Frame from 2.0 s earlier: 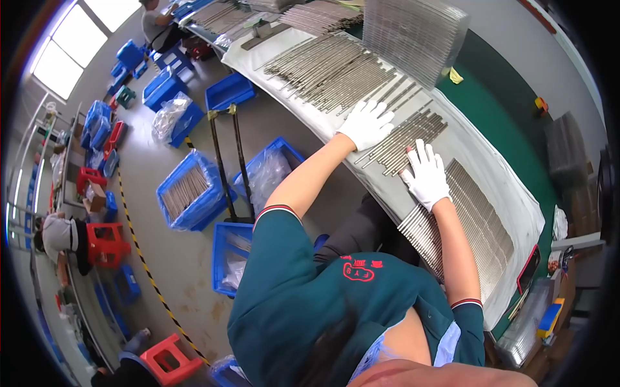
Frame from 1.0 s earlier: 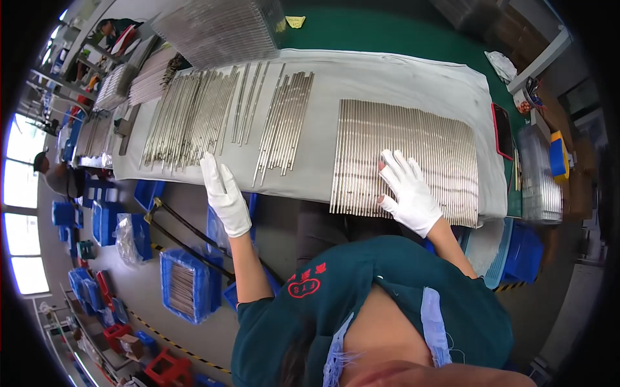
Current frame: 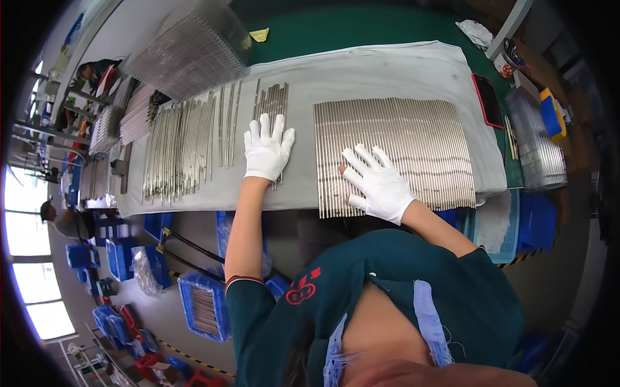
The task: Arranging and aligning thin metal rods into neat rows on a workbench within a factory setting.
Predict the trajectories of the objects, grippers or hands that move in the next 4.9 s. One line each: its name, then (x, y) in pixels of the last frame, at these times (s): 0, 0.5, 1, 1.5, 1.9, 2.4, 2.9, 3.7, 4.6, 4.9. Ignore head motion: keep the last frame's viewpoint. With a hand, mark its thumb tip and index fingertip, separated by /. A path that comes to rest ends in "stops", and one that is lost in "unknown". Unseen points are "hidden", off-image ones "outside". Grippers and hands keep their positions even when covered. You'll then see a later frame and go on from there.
few loose metal rods: (229, 124) (229, 124) (229, 124) (229, 124) (229, 124) (229, 124) (229, 124) (227, 125) (216, 126) hidden
left hand: (292, 135)/(279, 116) (267, 137)/(258, 120) (280, 137)/(269, 119) (281, 136)/(270, 119) (293, 132)/(280, 116) (293, 132)/(281, 115) (293, 132)/(283, 116) (267, 120)/(253, 105) (234, 140)/(227, 127) (293, 130)/(263, 115)

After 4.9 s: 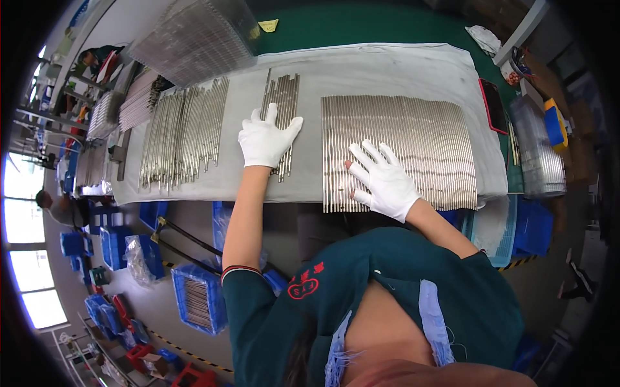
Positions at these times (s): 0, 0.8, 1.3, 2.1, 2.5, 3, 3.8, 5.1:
small bunch of metal rods: (279, 126) (286, 128) (287, 129) (287, 128) (285, 129) (289, 127) (306, 152) hidden
wide row of aligned metal rods: (398, 152) (398, 152) (398, 152) (398, 152) (398, 152) (398, 152) (398, 152) (376, 153)
left hand: (298, 122)/(268, 105) (299, 134)/(276, 117) (300, 134)/(277, 118) (299, 138)/(265, 112) (278, 139)/(257, 114) (305, 159)/(295, 133) (322, 219)/(303, 179) (359, 219)/(354, 177)

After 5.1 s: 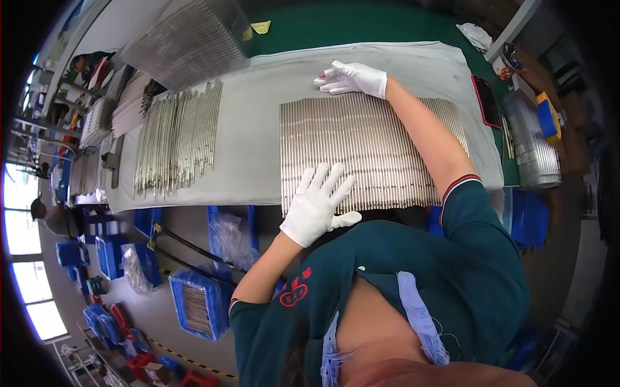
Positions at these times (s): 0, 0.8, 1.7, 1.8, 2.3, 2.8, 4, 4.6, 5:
left hand: (360, 218)/(353, 177) (405, 215)/(411, 185) (404, 211)/(410, 183) (404, 211)/(410, 183) (307, 208)/(293, 182) (298, 218)/(280, 195) (388, 211)/(383, 169) (349, 215)/(331, 170) (347, 215)/(331, 174)
right hand: (330, 60)/(318, 76) (367, 58)/(353, 72) (384, 60)/(372, 74) (387, 59)/(375, 73) (441, 92)/(433, 92) (436, 169)/(441, 141) (385, 210)/(387, 170) (356, 221)/(349, 178) (354, 218)/(345, 180)

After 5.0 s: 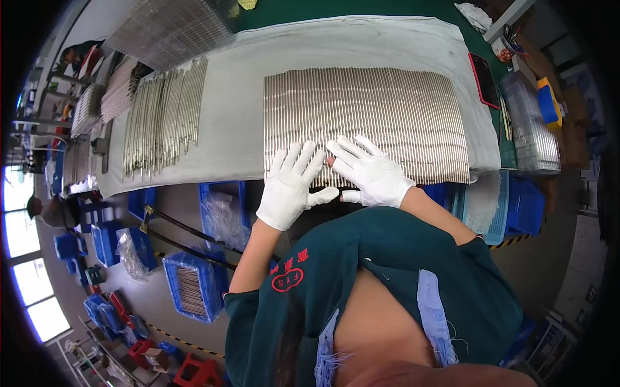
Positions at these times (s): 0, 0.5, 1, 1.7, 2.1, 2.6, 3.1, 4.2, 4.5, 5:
wide row of aligned metal rods: (366, 124) (366, 125) (365, 126) (354, 119) stops
left hand: (334, 192)/(318, 150) (319, 190)/(301, 149) (353, 190)/(342, 143) (236, 113)/(231, 106) (237, 109)/(231, 103) (239, 107)/(237, 105) (238, 105)/(237, 101) (240, 110)/(233, 100) (238, 110)/(238, 110) (238, 114)/(238, 114)
right hand: (342, 196)/(333, 156) (357, 197)/(348, 152) (350, 190)/(348, 147) (412, 122)/(417, 97) (414, 122)/(417, 100) (417, 119)/(420, 97) (419, 119)/(421, 99) (419, 124)/(422, 102) stops

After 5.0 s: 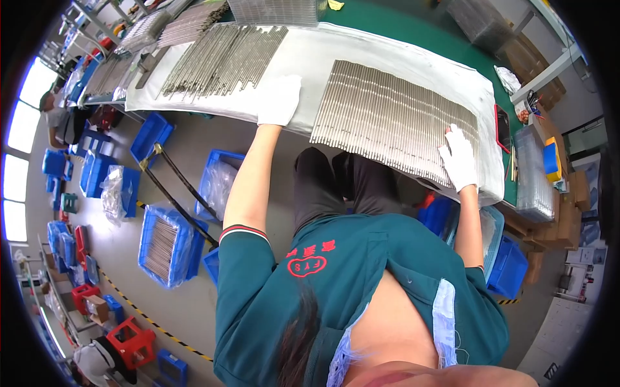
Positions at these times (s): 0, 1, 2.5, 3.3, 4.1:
left hand: (296, 83)/(294, 85) (286, 226)/(286, 213) (302, 236)/(299, 232) (302, 234)/(298, 235) (309, 232)/(306, 235)
right hand: (441, 148)/(448, 130) (435, 152)/(439, 128) (428, 165)/(437, 133) (437, 167)/(442, 142) (400, 172)/(398, 139)

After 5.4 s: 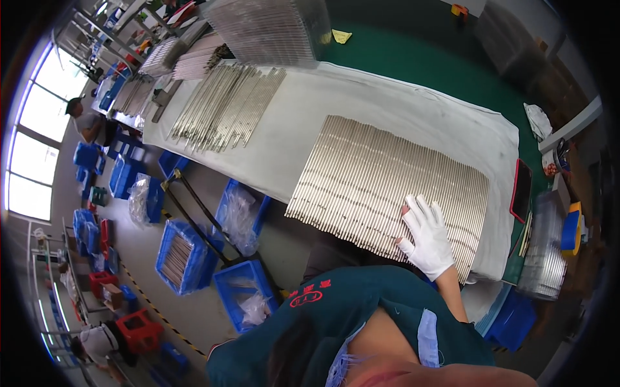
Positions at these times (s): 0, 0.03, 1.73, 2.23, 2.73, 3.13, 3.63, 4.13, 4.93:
left hand: (289, 277)/(287, 273) (288, 277)/(286, 273) (283, 284)/(280, 278) (282, 283)/(279, 276) (283, 286)/(279, 279) (282, 282)/(282, 272) (304, 230)/(302, 218) (322, 240)/(320, 227) (317, 242)/(319, 235)

